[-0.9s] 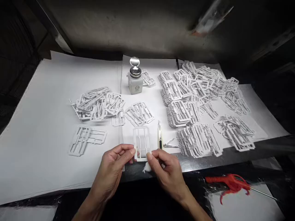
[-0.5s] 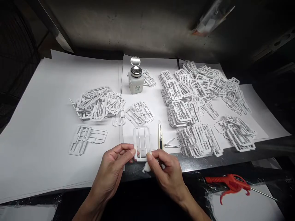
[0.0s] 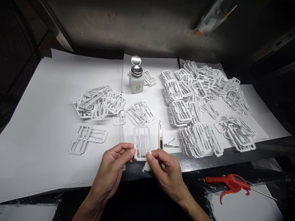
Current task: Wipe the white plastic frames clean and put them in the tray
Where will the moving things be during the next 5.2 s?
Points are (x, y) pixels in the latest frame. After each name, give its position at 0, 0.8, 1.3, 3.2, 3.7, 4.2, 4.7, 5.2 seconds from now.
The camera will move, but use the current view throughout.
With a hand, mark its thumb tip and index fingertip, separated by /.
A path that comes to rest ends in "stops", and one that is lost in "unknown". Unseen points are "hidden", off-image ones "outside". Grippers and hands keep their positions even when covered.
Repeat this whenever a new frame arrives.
white plastic frame: (142, 144) (137, 140) (131, 137) (152, 136) (258, 184) hidden hidden hidden
small white wiping cloth: (147, 167) (145, 161) (141, 158) (161, 162) (265, 201) (250, 190) (189, 192) (162, 166)
left hand: (135, 148)/(135, 147) (128, 136)/(134, 141) (122, 129)/(127, 136) unknown
right hand: (149, 156)/(148, 164) (144, 147)/(145, 158) (140, 145)/(142, 155) (163, 150)/(161, 156) (262, 187)/(265, 200) (247, 174)/(240, 182) (187, 181)/(180, 180) (161, 158)/(158, 162)

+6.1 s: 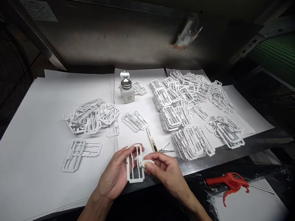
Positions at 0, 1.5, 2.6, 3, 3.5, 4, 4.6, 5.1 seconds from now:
white plastic frame: (135, 163) (128, 164) (126, 161) (125, 160) (127, 159) (130, 165) (125, 159) (130, 170)
small white wiping cloth: (147, 163) (151, 140) (143, 171) (146, 162) (133, 180) (132, 148) (120, 183) (144, 148)
left hand: (134, 148)/(139, 145) (125, 145)/(141, 146) (120, 145)/(133, 141) (120, 144)/(133, 141) (121, 145)/(134, 141) (125, 147)/(132, 145) (123, 144)/(136, 143) (129, 148)/(141, 150)
right hand: (146, 164)/(145, 160) (152, 141)/(153, 134) (143, 175)/(138, 171) (148, 165)/(146, 162) (136, 183)/(130, 179) (132, 149)/(128, 146) (120, 188)/(117, 180) (144, 150)/(142, 146)

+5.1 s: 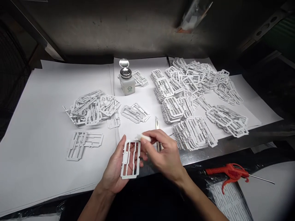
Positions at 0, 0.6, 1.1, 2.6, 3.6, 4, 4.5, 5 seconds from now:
white plastic frame: (131, 159) (127, 154) (125, 152) (113, 144) (118, 149) (116, 148) (114, 144) (112, 144)
white plastic frame: (131, 115) (131, 115) (131, 115) (136, 143) (139, 149) (139, 148) (136, 143) (134, 142)
small white wiping cloth: (145, 138) (141, 141) (141, 162) (152, 153) (149, 132) (152, 127) (154, 155) (147, 158)
left hand: (130, 138)/(142, 140) (124, 134)/(133, 136) (119, 132)/(132, 133) (127, 141)/(123, 133) (133, 146)/(128, 137) (130, 144)/(126, 136) (128, 142)/(122, 133) (127, 140)/(120, 133)
right hand: (144, 140)/(142, 136) (142, 143)/(138, 141) (143, 164)/(139, 164) (150, 144)/(149, 144) (146, 132)/(145, 132) (149, 128)/(148, 127) (155, 156)/(153, 156) (147, 160)/(143, 163)

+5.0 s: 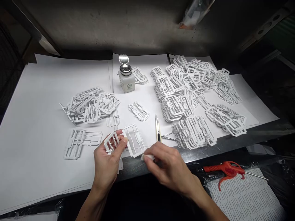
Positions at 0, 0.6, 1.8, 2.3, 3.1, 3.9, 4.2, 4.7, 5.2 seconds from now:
white plastic frame: (112, 142) (115, 150) (125, 155) (122, 149) (117, 149) (111, 144) (114, 146) (117, 148) (114, 148)
white plastic frame: (134, 141) (136, 142) (127, 153) (125, 147) (120, 147) (114, 144) (117, 146) (120, 148) (117, 148)
white plastic frame: (139, 111) (139, 111) (139, 111) (139, 111) (137, 111) (134, 138) (137, 143) (139, 150) (137, 147)
small white wiping cloth: (147, 157) (146, 163) (140, 136) (138, 163) hidden (147, 157) (143, 129) (134, 133) (151, 127)
left hand: (127, 139)/(120, 131) (122, 136)/(124, 131) (122, 142)/(132, 135) (119, 137)/(132, 131) (119, 141)/(127, 130) (126, 138)/(122, 128) (129, 141)/(125, 132) (131, 145)/(129, 136) (129, 144)/(125, 134)
right hand: (147, 159)/(143, 161) (144, 150)/(146, 161) (139, 137)/(138, 135) (136, 166)/(133, 166) (145, 114)/(148, 111) (141, 146)/(145, 143) (140, 132)/(139, 125) (136, 132)/(133, 129) (148, 128)/(147, 125)

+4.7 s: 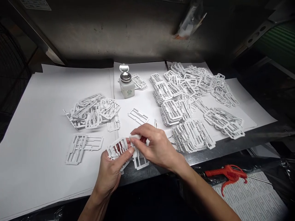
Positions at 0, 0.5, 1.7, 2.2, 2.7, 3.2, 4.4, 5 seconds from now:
white plastic frame: (118, 152) (115, 152) (115, 154) (114, 154) (115, 154) (110, 149) (113, 150) hidden
white plastic frame: (121, 152) (118, 152) (117, 153) (117, 153) (117, 154) (113, 149) (116, 150) hidden
white plastic frame: (139, 153) (138, 151) (135, 152) (135, 154) (135, 154) (130, 147) (129, 144) (120, 156)
small white wiping cloth: (135, 138) (151, 131) (148, 148) (145, 140) (144, 137) (146, 153) (144, 161) (141, 135)
left hand: (132, 149)/(129, 140) (130, 148)/(126, 138) (132, 149)/(129, 140) (132, 150)/(129, 141) (132, 150)/(129, 141) (128, 145)/(123, 136) (126, 143)/(124, 135) (114, 141)/(129, 139)
right hand: (136, 136)/(134, 133) (148, 132)/(147, 130) (146, 148)/(143, 146) (144, 141)/(140, 139) (144, 138)/(141, 136) (146, 153)/(143, 152) (143, 156)/(141, 160) (140, 136)/(137, 131)

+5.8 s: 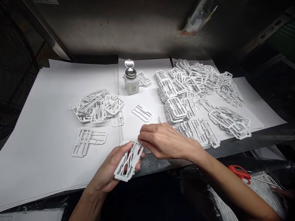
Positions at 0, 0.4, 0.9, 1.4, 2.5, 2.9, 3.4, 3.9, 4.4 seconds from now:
white plastic frame: (129, 161) (128, 161) (126, 161) (128, 159) (129, 155) (129, 152) (130, 151) (129, 151) (126, 149)
small white wiping cloth: hidden hidden hidden (140, 135) (143, 148) (143, 158) (143, 146) (141, 153) (144, 164)
left hand: (131, 143)/(144, 152) (132, 144)/(144, 153) (130, 142)/(142, 149) (131, 143)/(140, 147) (129, 139)/(134, 139) (128, 137)/(136, 138) (129, 137)/(135, 135) (129, 137)/(135, 135) (122, 138)/(130, 135)
right hand: (143, 144)/(148, 146) (142, 144)/(149, 146) (149, 140)/(152, 143) (142, 138)/(138, 134) (144, 149)/(138, 147) (143, 160)/(137, 157) (142, 150)/(138, 148) (140, 152)/(137, 155) (142, 160)/(140, 165)

